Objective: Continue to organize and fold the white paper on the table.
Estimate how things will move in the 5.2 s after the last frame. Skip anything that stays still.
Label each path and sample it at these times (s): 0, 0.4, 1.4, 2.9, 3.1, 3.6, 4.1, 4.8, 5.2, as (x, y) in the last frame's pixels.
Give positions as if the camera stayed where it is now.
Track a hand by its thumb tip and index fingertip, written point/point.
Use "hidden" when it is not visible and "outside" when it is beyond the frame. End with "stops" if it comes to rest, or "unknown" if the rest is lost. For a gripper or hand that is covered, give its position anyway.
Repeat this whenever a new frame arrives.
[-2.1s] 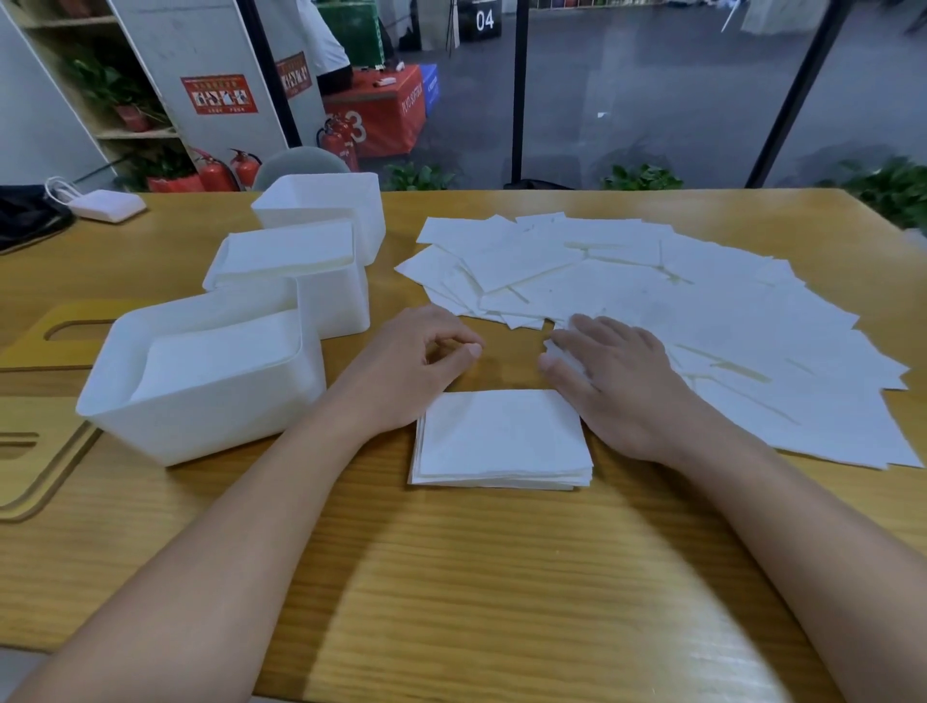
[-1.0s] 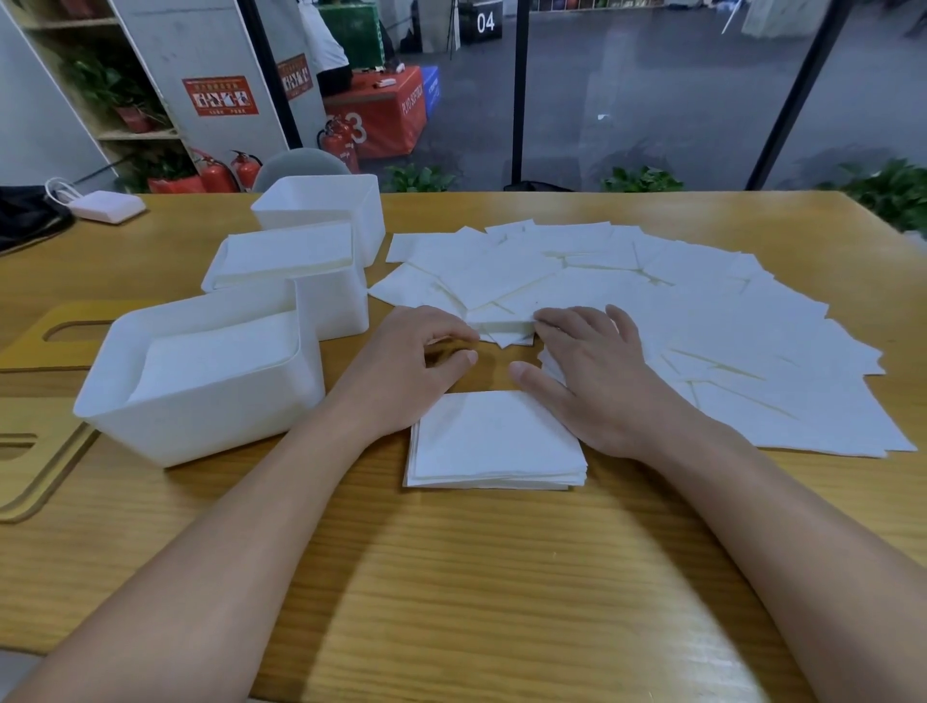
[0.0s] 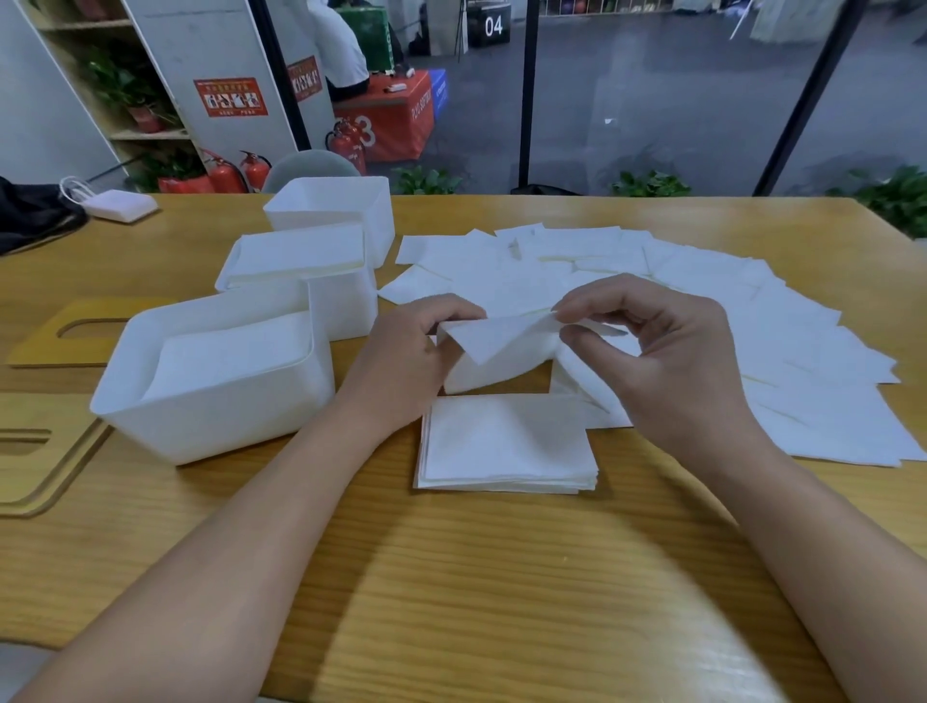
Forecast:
white tissue sheet: (500, 348) (509, 336) (514, 372) (502, 430) (502, 430) (502, 430) hidden hidden hidden
white tissue sheet: hidden hidden hidden (492, 340) (504, 355) (523, 346) (506, 415) (497, 429) (497, 429)
left hand: (461, 334)/(482, 325) (444, 318)/(475, 286) (458, 304)/(493, 319) (484, 357)/(495, 319) (494, 368)/(506, 347) (486, 324)/(495, 325) (458, 375)/(502, 329) (444, 337)/(463, 337) (472, 359)/(489, 335)
right hand: (575, 336)/(567, 320) (573, 317)/(568, 311) (567, 342)/(564, 352) (516, 380)/(521, 360) (545, 368)/(542, 363) (572, 331)/(563, 321) (548, 378)/(551, 360) (504, 390)/(506, 366) (513, 374)/(509, 351)

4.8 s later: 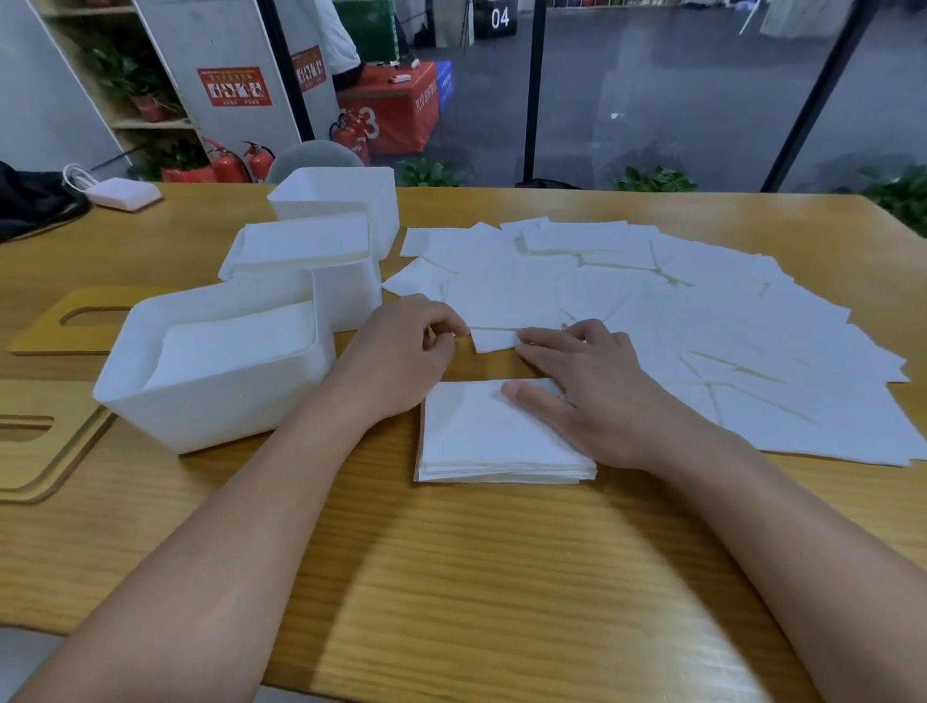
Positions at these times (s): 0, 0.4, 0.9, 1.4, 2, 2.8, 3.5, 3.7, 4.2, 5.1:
white tissue sheet: (507, 315) (502, 325) (535, 345) (556, 325) (550, 327) (506, 424) (506, 424) (506, 424) (506, 424) hidden
white tissue sheet: hidden hidden hidden hidden hidden (512, 358) (515, 356) (516, 353) (518, 338) (506, 420)
left hand: (450, 329)/(469, 330) (477, 352)/(495, 328) (508, 349)/(515, 351) (459, 306)/(476, 307) (483, 296)/(497, 297) (470, 334)/(474, 333) (474, 339)/(482, 332) (476, 340)/(481, 314) (479, 311)/(491, 317) (475, 335)/(477, 319)
right hand: (509, 383)/(511, 359) (520, 368)/(515, 344) (531, 360)/(547, 320) (615, 288)/(604, 286) (609, 287)/(605, 284) (563, 355)/(578, 348) (572, 347)/(566, 350) (576, 338)/(568, 346) (575, 320)/(565, 325) (566, 359)/(566, 347)

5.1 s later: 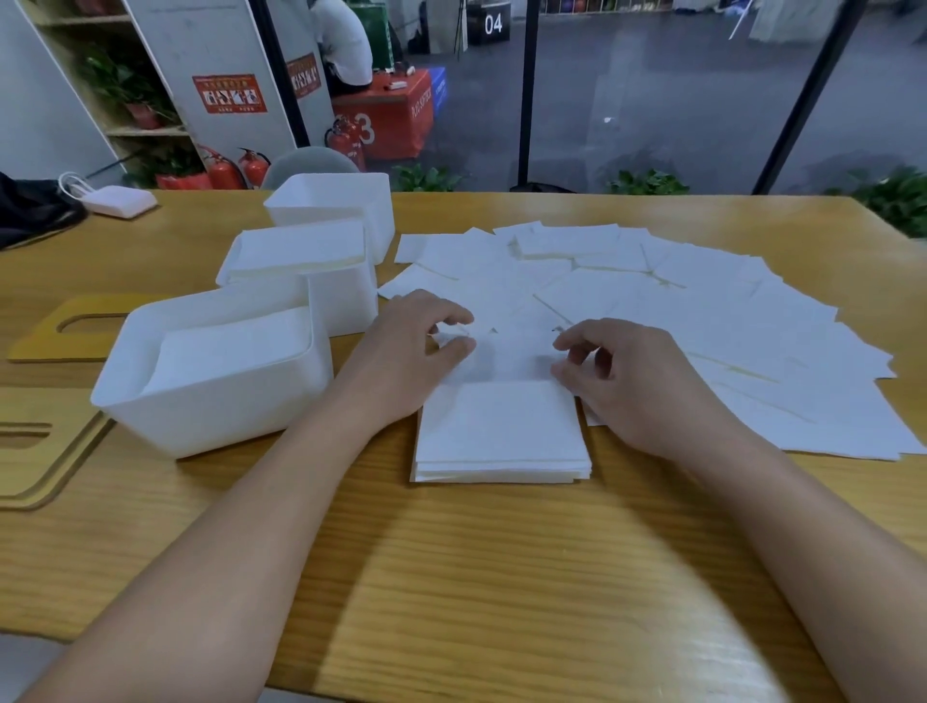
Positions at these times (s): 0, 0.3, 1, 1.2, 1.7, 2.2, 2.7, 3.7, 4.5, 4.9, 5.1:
stack of white tissues: (501, 438) (501, 438) (501, 438) (501, 438) (502, 426) (510, 403) (505, 437) (508, 459) (506, 462) stops
white tissue sheet: (510, 358) (507, 356) (515, 325) (504, 394) (502, 423) hidden hidden hidden hidden hidden hidden
left hand: (470, 337)/(472, 321) (475, 355)/(467, 325) (471, 304)/(466, 296) (462, 346)/(457, 313) (495, 444)/(451, 360) (491, 430)/(446, 361) (469, 484)/(427, 363) (466, 515)/(430, 373) (458, 507)/(418, 377) (465, 501)/(412, 364) (461, 497)/(415, 368)
right hand: (559, 360)/(559, 348) (557, 366)/(557, 352) (581, 316)/(583, 309) (565, 396)/(554, 336) (519, 435)/(516, 352) (534, 433)/(553, 392) (526, 458)/(545, 388) (529, 492)/(555, 405) (537, 515)/(558, 437) (516, 511)/(539, 429) (531, 508)/(548, 434)

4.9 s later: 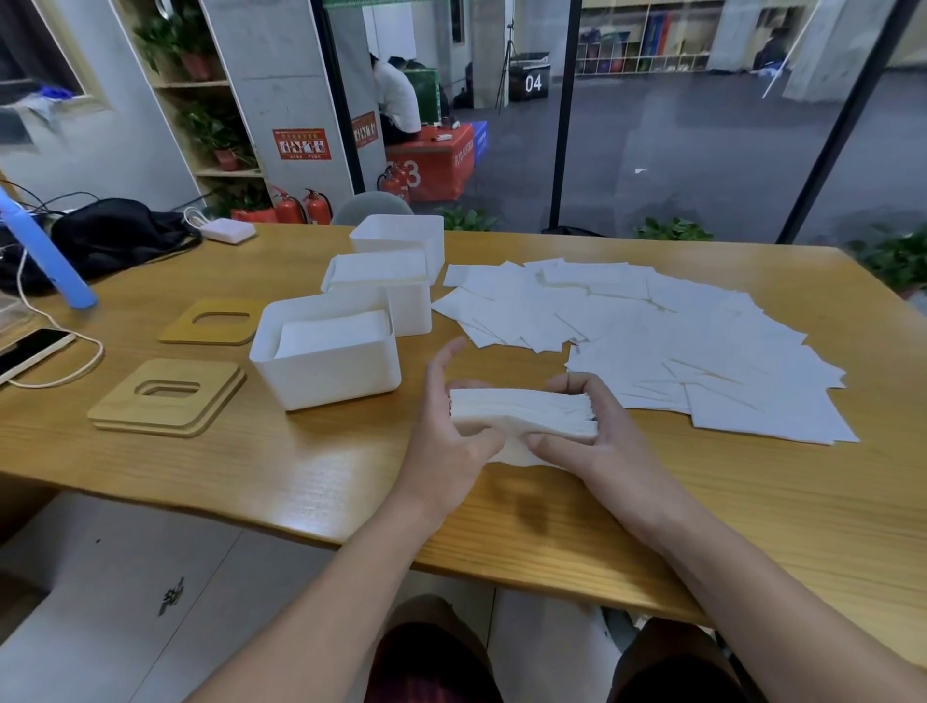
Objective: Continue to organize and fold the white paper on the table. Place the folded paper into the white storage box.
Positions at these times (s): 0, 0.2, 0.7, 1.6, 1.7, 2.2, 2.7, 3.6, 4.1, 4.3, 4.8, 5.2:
stack of white tissues: (521, 423) (523, 423) (509, 416) (336, 312) (322, 298) (332, 320) (352, 321) (329, 327) stops
white tissue sheet: hidden hidden hidden hidden hidden hidden hidden hidden (482, 284) (477, 285) (544, 300) (526, 308)
left hand: (497, 435)/(467, 341) (494, 436)/(468, 344) (463, 396)/(431, 350) (269, 309)/(294, 298) (260, 289)/(281, 280) (274, 314)/(294, 310) (315, 299)/(322, 310) (520, 343)/(524, 341) (509, 309)/(492, 296) (492, 305)/(488, 309) (509, 315)/(518, 310) (500, 323)/(511, 311)
right hand: (531, 439)/(550, 390) (542, 442)/(556, 394) (547, 393)/(562, 369) (380, 284)/(373, 286) (359, 271)/(352, 267) (357, 312)/(360, 300) (369, 298)/(373, 283) (550, 364)/(553, 350) (543, 363)/(542, 348) (543, 363)/(542, 348) (565, 339)/(610, 270) (557, 363)/(557, 349)

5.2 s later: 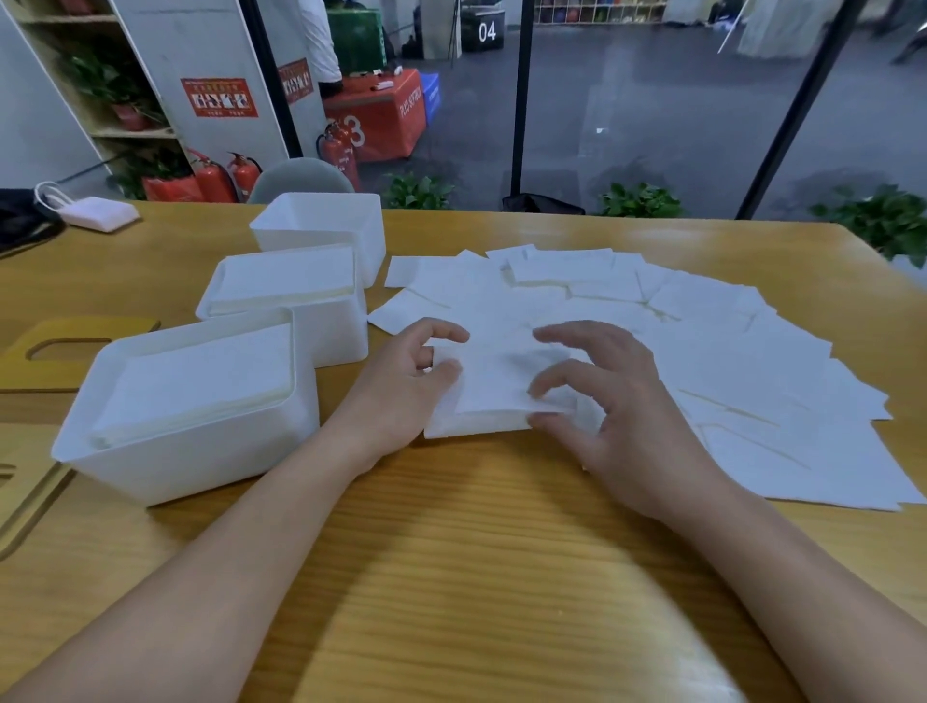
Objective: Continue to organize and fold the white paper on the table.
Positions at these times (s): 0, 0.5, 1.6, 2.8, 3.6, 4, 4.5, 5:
white tissue sheet: (495, 377) (495, 436) (462, 498) (462, 498) hidden hidden hidden hidden
white tissue sheet: hidden hidden (481, 408) (471, 473) (460, 478) stops
white tissue sheet: hidden hidden hidden hidden (486, 363) (477, 355) (503, 386) (483, 411)
left hand: (458, 355)/(472, 338) (489, 379)/(493, 382) (487, 390)/(494, 378) (446, 392)/(461, 377) (454, 377)/(468, 376) (431, 366)/(443, 354) (457, 380)/(479, 372) (445, 378)/(464, 376)
right hand: (538, 415)/(538, 397) (544, 396)/(544, 376) (521, 421)/(513, 408) (520, 432)/(524, 400) (490, 473)/(478, 436) (502, 459)/(484, 424) (527, 424)/(534, 342) (537, 393)/(546, 362)

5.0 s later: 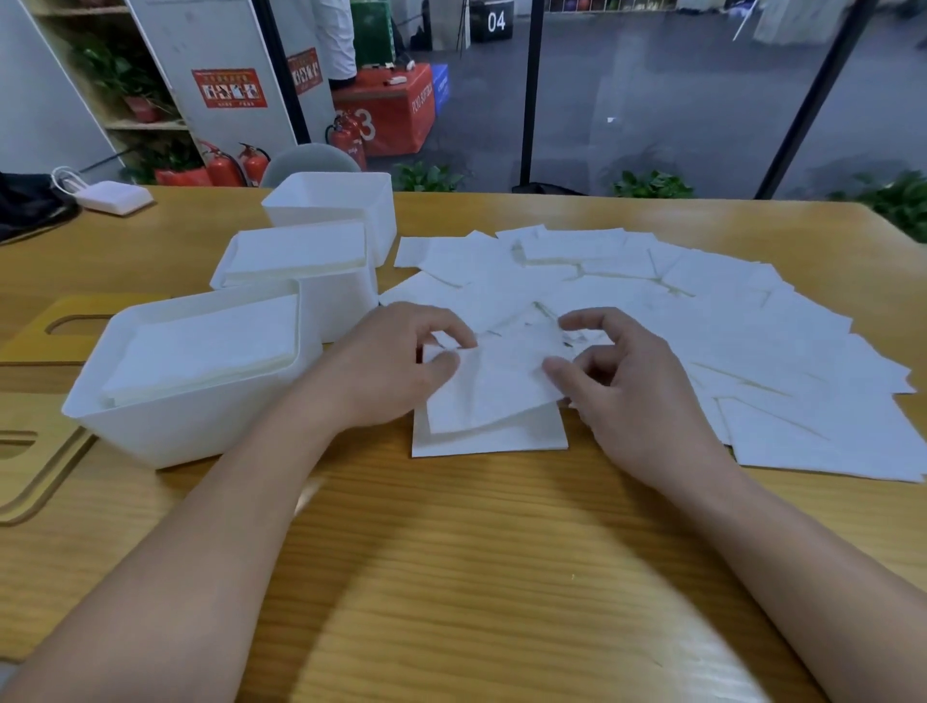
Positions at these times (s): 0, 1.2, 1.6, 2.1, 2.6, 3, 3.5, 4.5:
white tissue sheet: (495, 380) (484, 415) (484, 415) hidden hidden hidden hidden hidden
white tissue sheet: hidden (498, 342) (511, 346) (489, 401) (486, 411) (485, 417) (485, 417) hidden
white tissue sheet: hidden hidden hidden (430, 300) (430, 300) (434, 308) (519, 362) (485, 403)
left hand: (458, 348)/(477, 346) (483, 363)/(490, 348) (475, 325)/(481, 332) (442, 344)/(473, 334) (448, 358)/(458, 341) (438, 357)/(435, 366) (490, 340)/(508, 342) (469, 365)/(471, 328)
right hand: (551, 361)/(559, 330) (524, 389)/(525, 365) (559, 357)/(560, 326) (540, 368)/(547, 350) (538, 385)/(541, 359) (523, 397)/(521, 376) (580, 377)/(522, 340) (539, 396)/(539, 388)

